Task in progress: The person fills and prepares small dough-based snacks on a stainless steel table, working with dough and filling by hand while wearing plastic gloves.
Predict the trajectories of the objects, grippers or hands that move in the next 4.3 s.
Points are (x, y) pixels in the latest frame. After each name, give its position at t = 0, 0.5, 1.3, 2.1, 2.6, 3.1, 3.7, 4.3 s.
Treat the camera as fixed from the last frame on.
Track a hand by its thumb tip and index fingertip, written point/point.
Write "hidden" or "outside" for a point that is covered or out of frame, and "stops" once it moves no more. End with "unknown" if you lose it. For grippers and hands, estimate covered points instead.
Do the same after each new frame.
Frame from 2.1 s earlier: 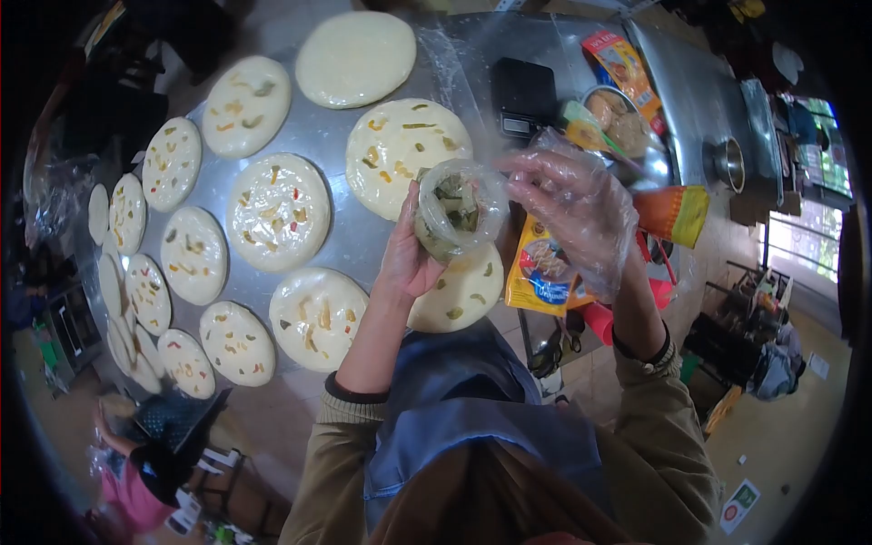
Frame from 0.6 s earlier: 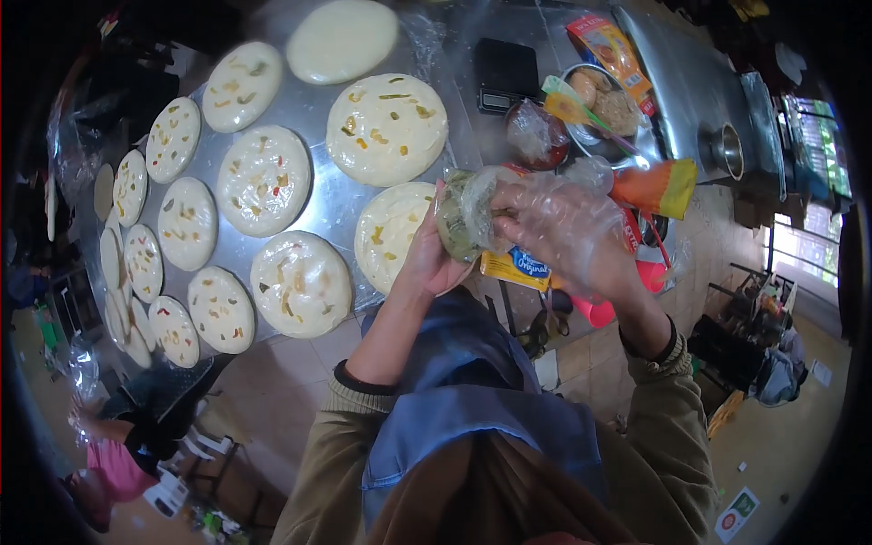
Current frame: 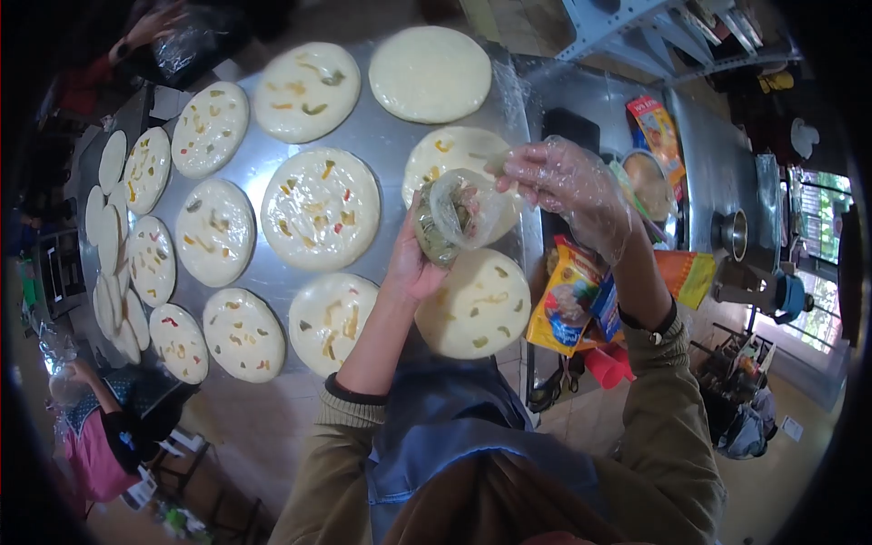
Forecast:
clear plastic bag of green pepper pieces: (456, 215) (378, 204) (363, 195) (377, 155) (380, 141) (367, 146) (379, 144) (377, 139)
small green pepper piece: hidden (458, 53) (429, 32) stops
square green pepper piece: hidden hidden (470, 74) (423, 63) stops
left hand: (412, 197)/(454, 186) (334, 193)/(368, 178) (318, 183)/(355, 165) (345, 140)/(380, 126) (342, 137)/(376, 118) (335, 146)/(364, 127) (345, 137)/(380, 119) (346, 141)/(370, 121)
right hand: (511, 166)/(496, 170) (471, 59)/(470, 61) (470, 67)/(470, 65) (391, 145)/(368, 131) (416, 57)/(415, 65) (381, 116)/(373, 107) (385, 108)/(389, 108) (413, 34)/(419, 32)

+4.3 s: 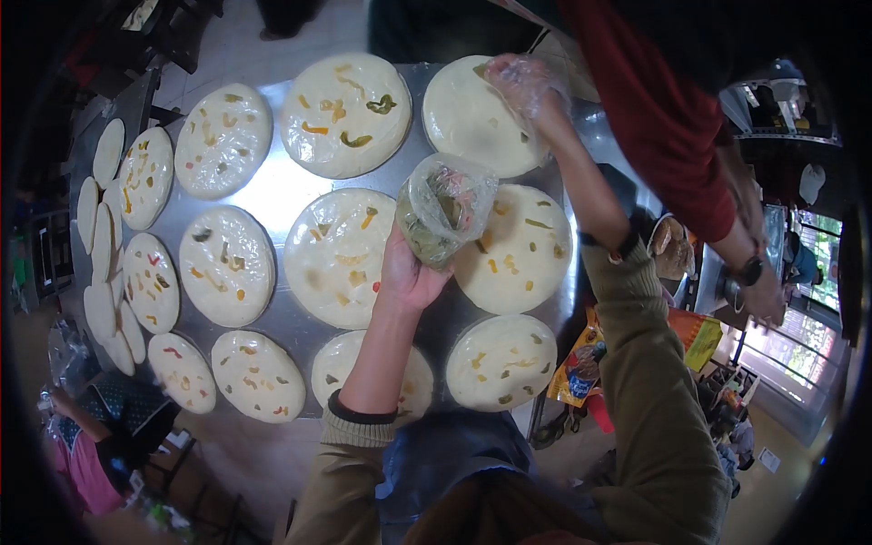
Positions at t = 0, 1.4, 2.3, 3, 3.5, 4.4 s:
clear plastic bag of green pepper pieces: (444, 208) (442, 207) (438, 198) (454, 190) stops
square green pepper piece: (481, 69) (455, 83) stops
left hand: (406, 204)/(438, 184) (399, 199)/(437, 179) (395, 189)/(433, 170) (411, 177)/(449, 160) (408, 187)/(439, 167) (423, 168)/(456, 152)
right hand: (485, 70)/(491, 68) (486, 115)/(482, 112) (487, 128)/(486, 122) (494, 130)/(489, 133) (517, 83)/(516, 75) (464, 189)/(456, 170)

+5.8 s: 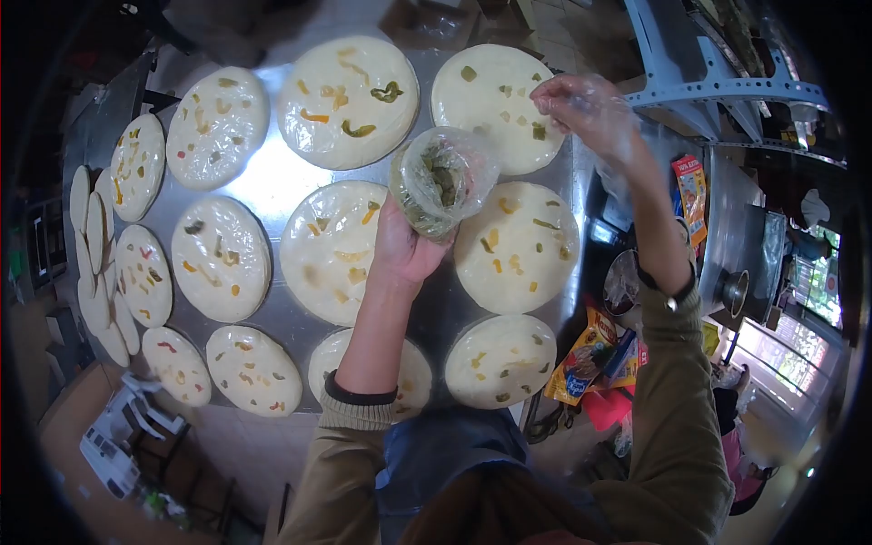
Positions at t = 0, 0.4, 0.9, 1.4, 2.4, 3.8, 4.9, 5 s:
clear plastic bag of green pepper pieces: (443, 180) (456, 182) (464, 169) (467, 171) (475, 377) (458, 345) (437, 348) (441, 354)
dark green pepper piece: hidden hidden hidden (528, 92) (480, 133) stops
small green pepper piece: hidden hidden hidden hidden hidden (524, 58) (486, 102) (486, 102)
left hand: (404, 173)/(433, 152) (424, 156)/(469, 148) (433, 152)/(469, 138) (428, 153)/(466, 139) (440, 333)/(498, 337) (416, 304)/(478, 297) (397, 316)/(459, 295) (394, 326)/(453, 304)
right hand: (539, 106)/(536, 102) (472, 197)/(466, 180) (512, 123)/(484, 117) (541, 84)/(523, 80) (544, 149)/(542, 146) (528, 56)/(533, 58) (544, 271)/(499, 246) (500, 382)/(472, 349)

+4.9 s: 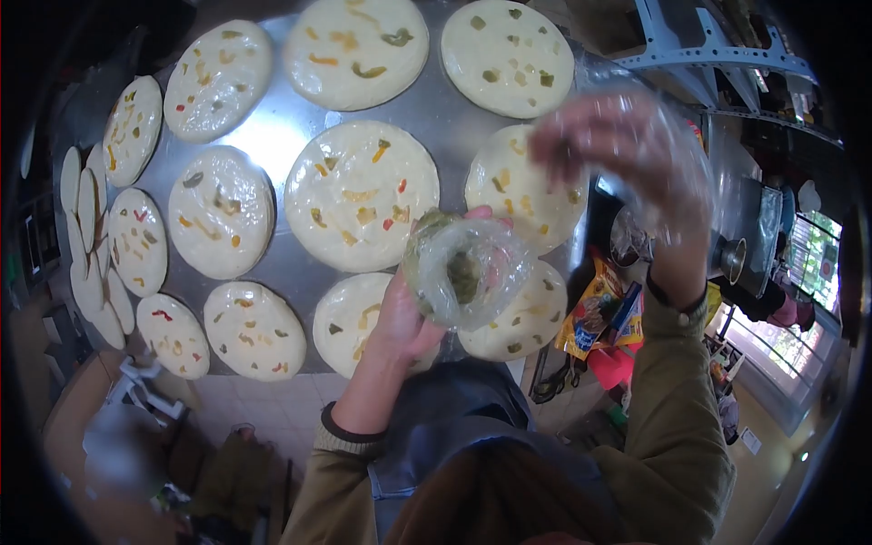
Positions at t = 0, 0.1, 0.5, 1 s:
clear plastic bag of green pepper pieces: (463, 270) (466, 278) (466, 406) (488, 444)
left hand: (422, 233)/(483, 215) (418, 247)/(476, 227) (459, 392)/(488, 369) (464, 437)/(499, 425)
right hand: (586, 157)/(537, 141) (546, 282)/(511, 252) (496, 433)/(474, 419) (511, 473)/(504, 461)

